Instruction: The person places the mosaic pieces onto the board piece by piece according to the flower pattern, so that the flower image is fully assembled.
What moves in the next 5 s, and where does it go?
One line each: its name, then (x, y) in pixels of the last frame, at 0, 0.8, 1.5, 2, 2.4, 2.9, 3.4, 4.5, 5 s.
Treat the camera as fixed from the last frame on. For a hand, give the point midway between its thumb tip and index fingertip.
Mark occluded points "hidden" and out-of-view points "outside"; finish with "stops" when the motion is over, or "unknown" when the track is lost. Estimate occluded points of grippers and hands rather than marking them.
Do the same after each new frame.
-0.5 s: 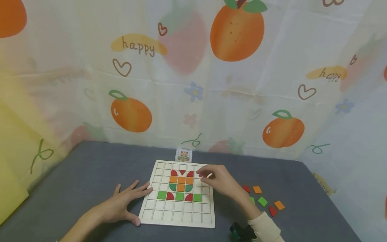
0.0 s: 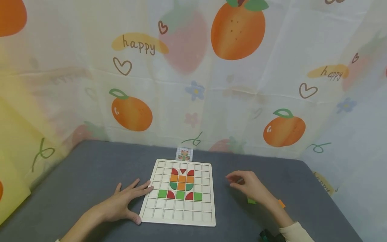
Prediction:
green square tile: (263, 200) (263, 201) (263, 199) (254, 195) (239, 195) (221, 196) (209, 197) (179, 203) (179, 204)
right hand: (224, 181) (255, 194) (256, 197) (248, 190) (234, 190) (216, 191) (203, 192) (175, 199) (174, 200)

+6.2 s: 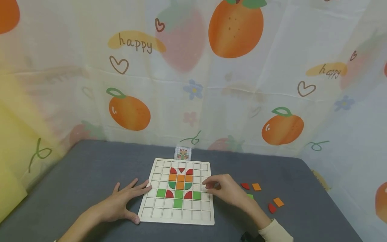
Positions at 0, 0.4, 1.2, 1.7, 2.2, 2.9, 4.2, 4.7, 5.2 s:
orange square tile: (256, 187) (256, 187) (257, 187) (257, 188) (244, 187) (223, 191) (190, 201) (188, 204) (187, 204)
right hand: (201, 188) (231, 180) (251, 186) (252, 184) (240, 183) (219, 186) (185, 197) (182, 200) (183, 200)

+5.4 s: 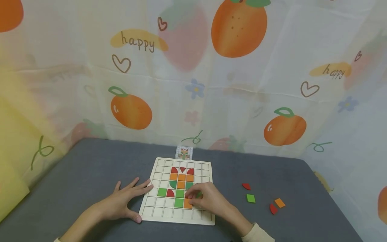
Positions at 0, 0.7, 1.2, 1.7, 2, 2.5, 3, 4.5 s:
orange square tile: (279, 202) (279, 202) (279, 202) (279, 202) (279, 202) (280, 203) (281, 203) (233, 199)
right hand: (184, 200) (187, 199) (215, 194) (252, 191) (266, 197) (274, 202) (274, 200) (228, 193)

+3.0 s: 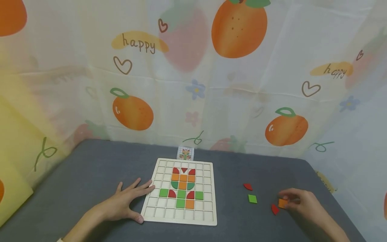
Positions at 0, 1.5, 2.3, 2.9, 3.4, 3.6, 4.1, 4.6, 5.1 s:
orange square tile: (283, 204) (235, 199) (210, 198) (191, 197) (175, 197) (172, 199) (171, 203) stops
right hand: (276, 200) (229, 193) (206, 193) (188, 191) (171, 193) (168, 196) (166, 199) stops

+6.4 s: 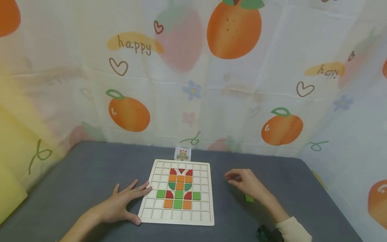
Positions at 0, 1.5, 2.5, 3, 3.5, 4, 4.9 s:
red quarter-circle tile: hidden (237, 186) (209, 197) (198, 204) stops
right hand: (222, 178) (232, 182) (203, 193) (192, 199) (189, 201) (187, 199) (199, 190)

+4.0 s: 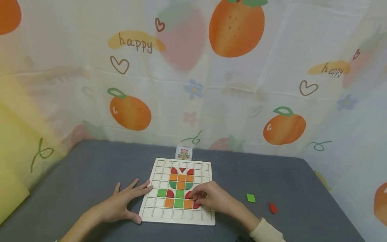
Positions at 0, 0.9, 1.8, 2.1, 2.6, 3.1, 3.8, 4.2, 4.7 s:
red quarter-circle tile: (273, 208) (273, 208) (273, 208) (273, 208) (273, 208) (272, 208) (255, 202) (238, 197) (219, 195)
right hand: (188, 199) (200, 189) (249, 190) (262, 199) (266, 206) (264, 205) (247, 196) (231, 193) (213, 190)

